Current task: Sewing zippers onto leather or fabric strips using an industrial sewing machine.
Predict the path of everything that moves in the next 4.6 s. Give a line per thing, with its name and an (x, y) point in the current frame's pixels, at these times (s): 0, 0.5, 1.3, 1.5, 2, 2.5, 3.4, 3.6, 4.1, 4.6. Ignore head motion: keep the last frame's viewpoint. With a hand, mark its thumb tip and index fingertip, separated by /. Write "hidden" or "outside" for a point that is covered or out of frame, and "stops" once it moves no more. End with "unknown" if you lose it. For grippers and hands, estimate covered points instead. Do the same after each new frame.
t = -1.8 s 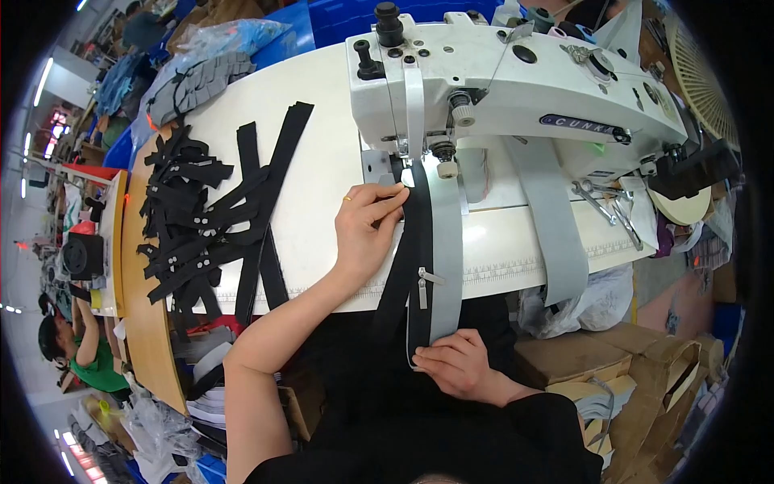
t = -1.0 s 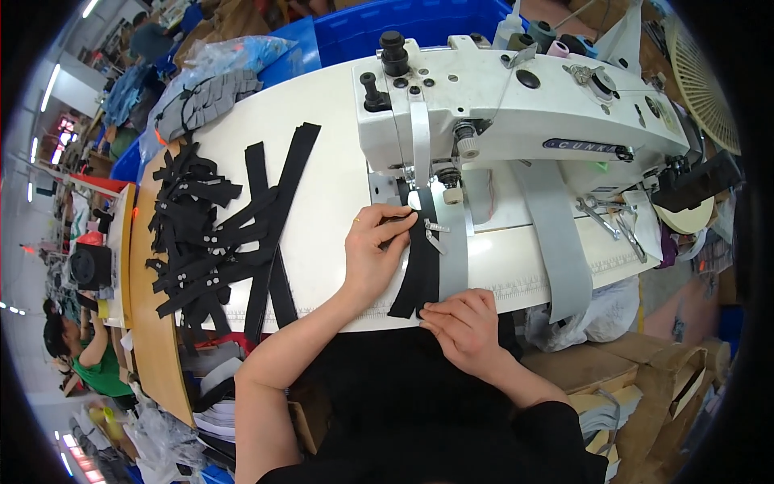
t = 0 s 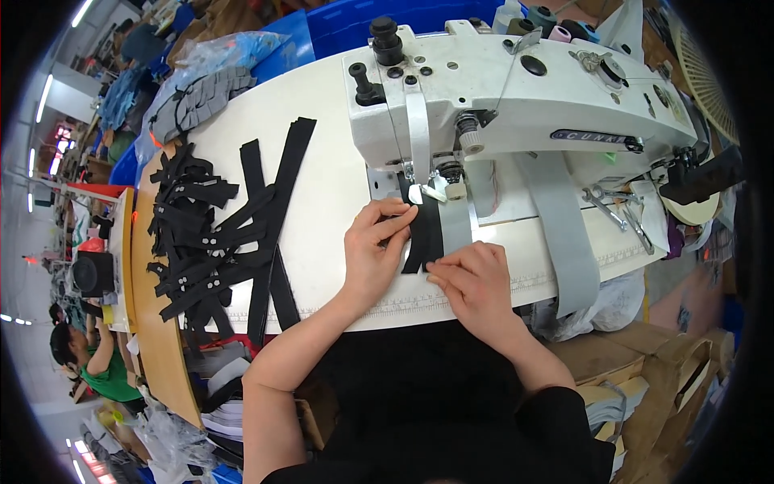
black zipper joined to grey and black strips: (432, 212) (432, 207) (425, 193) (415, 184) (390, 91) (375, 43) (366, 69) stops
grey fabric strip: (565, 232) (565, 232) (565, 232) (565, 232) (565, 232) (565, 232) (560, 211) (570, 223) (502, 310) (462, 293)
grey fabric strip: hidden hidden hidden hidden hidden hidden hidden hidden (568, 233) (552, 213)
left hand: (403, 229)/(417, 208) (403, 230)/(417, 209) (415, 230)/(418, 214) (414, 231)/(419, 214) (381, 202)/(384, 181) (406, 152)/(406, 116) (422, 234)/(436, 214) (489, 291)/(497, 272) (524, 230)/(527, 214) (465, 270)/(469, 254)
right hand: (435, 280)/(434, 269) (435, 270)/(435, 255) (453, 264)/(442, 256) (453, 265)/(442, 257) (456, 262)/(443, 255) (464, 269)/(452, 252) (563, 236)/(570, 236) (589, 221)/(594, 221) (489, 418)/(494, 406) (533, 212)/(534, 205)

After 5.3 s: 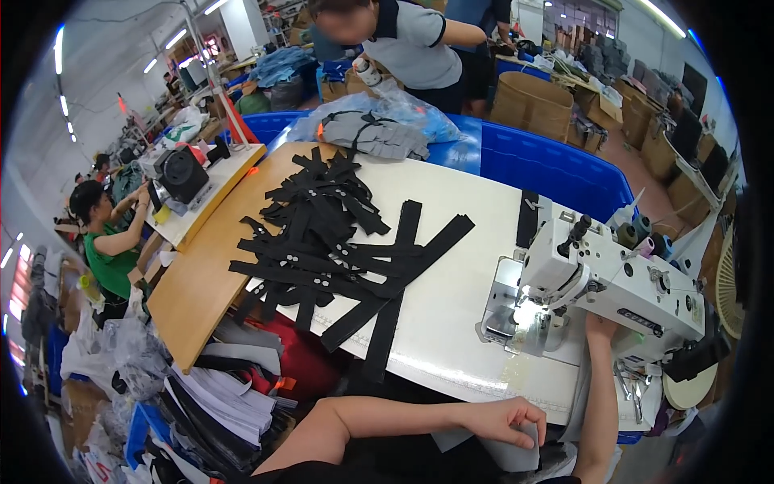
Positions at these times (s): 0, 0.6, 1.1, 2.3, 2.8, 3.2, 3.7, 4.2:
grey fabric strip: (505, 451) (490, 409) (497, 394) (488, 403) (487, 406) (488, 402) (486, 405) (436, 393)
black fabric strip: (399, 281) (399, 281) (399, 281) (399, 281) (404, 273) (407, 268) (391, 268) (478, 329)
left hand: (529, 445)/(538, 441) (517, 386)/(527, 378) (448, 333)/(453, 327) (397, 268)/(396, 263) (406, 284)/(399, 263) (409, 280)/(400, 263) (395, 216)/(394, 215) (486, 301)/(486, 297)
right hand: (591, 304)/(596, 297) (520, 385)/(516, 379) (517, 372)/(519, 362) (511, 374)/(511, 372) (512, 371)/(513, 372) (510, 371)/(512, 370) (508, 372)/(509, 372) (452, 372)/(446, 373)

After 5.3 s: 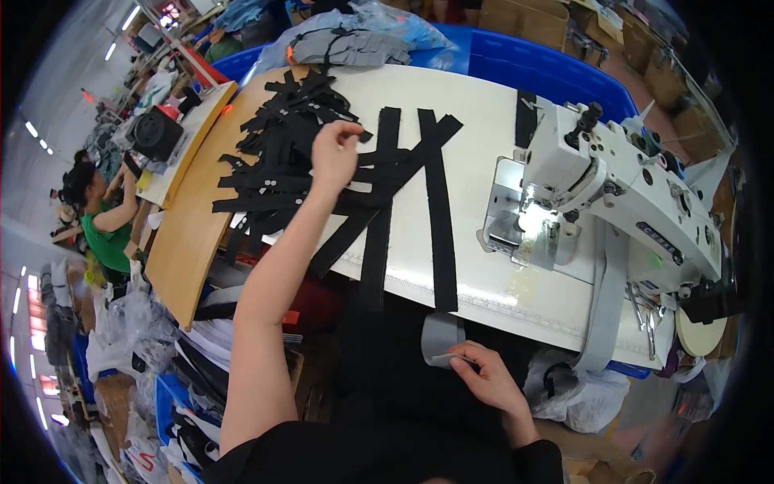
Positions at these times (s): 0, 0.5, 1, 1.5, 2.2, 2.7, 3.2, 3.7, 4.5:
grey fabric strip: (440, 338) (440, 339) (433, 341) (390, 329) (485, 357) (467, 374) (470, 358) (502, 349) (510, 345)
black zipper with silver pulls: (345, 179) (328, 181) (284, 151) (357, 195) (494, 310) (512, 286) (486, 283) (460, 278) (500, 322)
left hand: (355, 142)/(361, 132) (325, 184)/(321, 172) (267, 118)/(265, 115) (282, 88)/(324, 75) (480, 341)/(494, 323) (524, 330)/(528, 317) (490, 231)/(487, 236) (478, 216)/(476, 219) (500, 321)/(504, 310)
right hand: (450, 363)/(445, 358) (452, 361)/(451, 361) (448, 354)/(443, 353) (389, 300)/(385, 294) (501, 352)/(504, 348) (487, 358)/(483, 351) (489, 353)/(482, 348) (532, 351)/(525, 355) (536, 316)/(530, 310)

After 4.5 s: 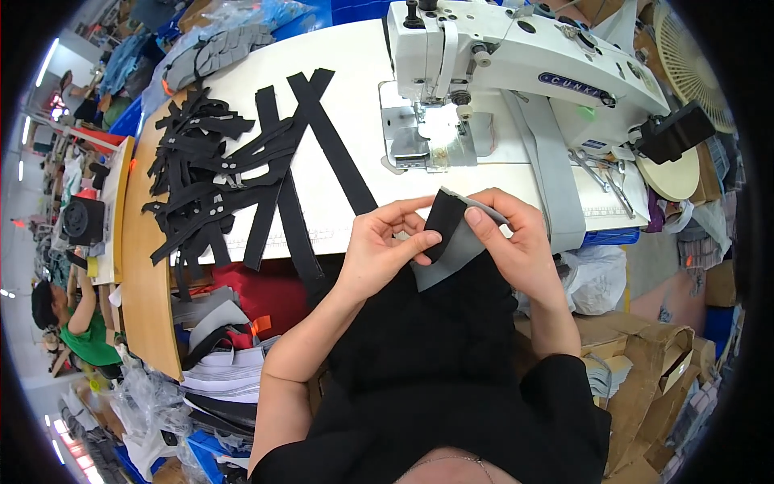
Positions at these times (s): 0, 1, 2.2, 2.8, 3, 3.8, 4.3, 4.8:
grey fabric strip: (453, 255) (453, 244) (472, 223) (472, 221) (473, 223) (462, 163) stops
black fabric strip: (339, 157) (339, 157) (339, 157) (339, 157) (339, 157) (339, 157) (347, 196) (414, 212)
black zipper with silver pulls: (435, 236) (438, 221) (444, 206) (442, 201) (443, 203) (438, 138) stops
left hand: (437, 236)/(438, 223) (443, 193)/(444, 183) (432, 206)/(435, 182) (430, 198)/(433, 178) (431, 199)/(433, 178) (330, 171)/(329, 164) (323, 138)/(340, 148) (399, 154)/(403, 160)
right hand: (469, 213)/(462, 211) (459, 187)/(462, 177) (450, 167)/(461, 168) (439, 139)/(452, 142) (439, 140)/(456, 139) (384, 222)/(401, 206) (408, 296)/(417, 284) (410, 189)/(423, 174)

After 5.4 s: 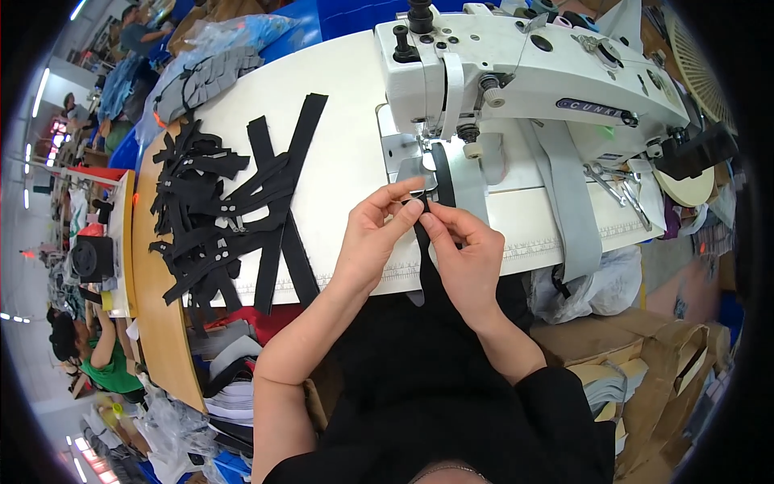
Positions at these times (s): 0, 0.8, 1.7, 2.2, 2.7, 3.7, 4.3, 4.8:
grey fabric strip: (470, 194) (470, 194) (470, 194) (470, 194) hidden hidden (482, 273) (481, 274)
black fabric strip: (429, 272) (434, 254) (434, 249) (435, 237) stops
black zipper with silver pulls: (445, 188) (445, 188) (445, 188) (445, 188) (445, 188) (445, 188) (456, 243) (458, 243)
left hand: (419, 197)/(424, 202) (418, 165)/(416, 159) (410, 201)/(424, 177) (417, 209)/(426, 179) (419, 212)/(422, 177) (415, 172)/(411, 156) (410, 159)/(405, 157) (417, 176)/(410, 162)
right hand: (424, 217)/(429, 204) (426, 196)/(438, 193) (428, 200)/(445, 193) (436, 198)/(447, 200) (435, 196)/(445, 199) (439, 192)/(442, 186) (448, 208)/(437, 184) (446, 205)/(435, 181)

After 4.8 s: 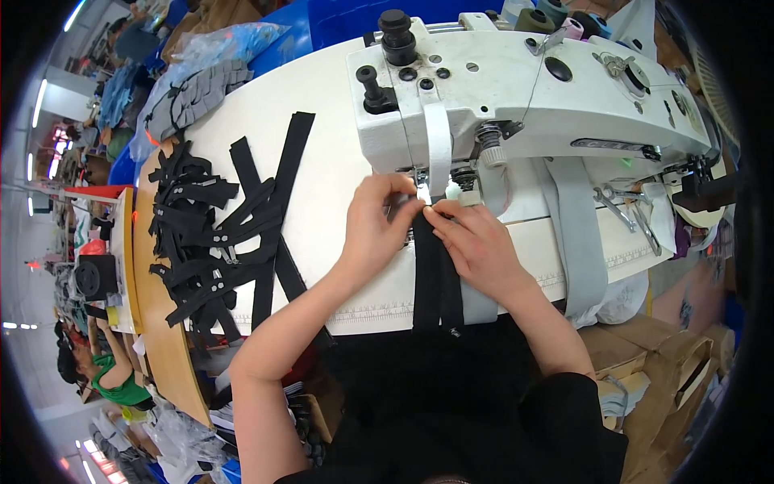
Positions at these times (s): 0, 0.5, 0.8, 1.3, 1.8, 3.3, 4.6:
grey fabric strip: (479, 306) (478, 303) (479, 308) (478, 279) (478, 279) (475, 304) (471, 297)
black fabric strip: (427, 278) (428, 279) (431, 283) (436, 281) (404, 312) (424, 316) (427, 312)
black zipper with silver pulls: (451, 290) (451, 292) (453, 299) (456, 311) (460, 311) (454, 332) (449, 323)
left hand: (413, 203)/(405, 188) (421, 225)/(412, 198) (422, 221)/(415, 194) (436, 288)/(419, 277) (387, 326)/(421, 317) (457, 372)/(444, 379) (426, 350)/(431, 331)
right hand: (443, 237)/(431, 212) (445, 235)/(432, 210) (446, 232)/(434, 209) (462, 327)/(469, 320) (463, 347)/(465, 351) (452, 399)/(457, 402) (457, 406)/(455, 402)

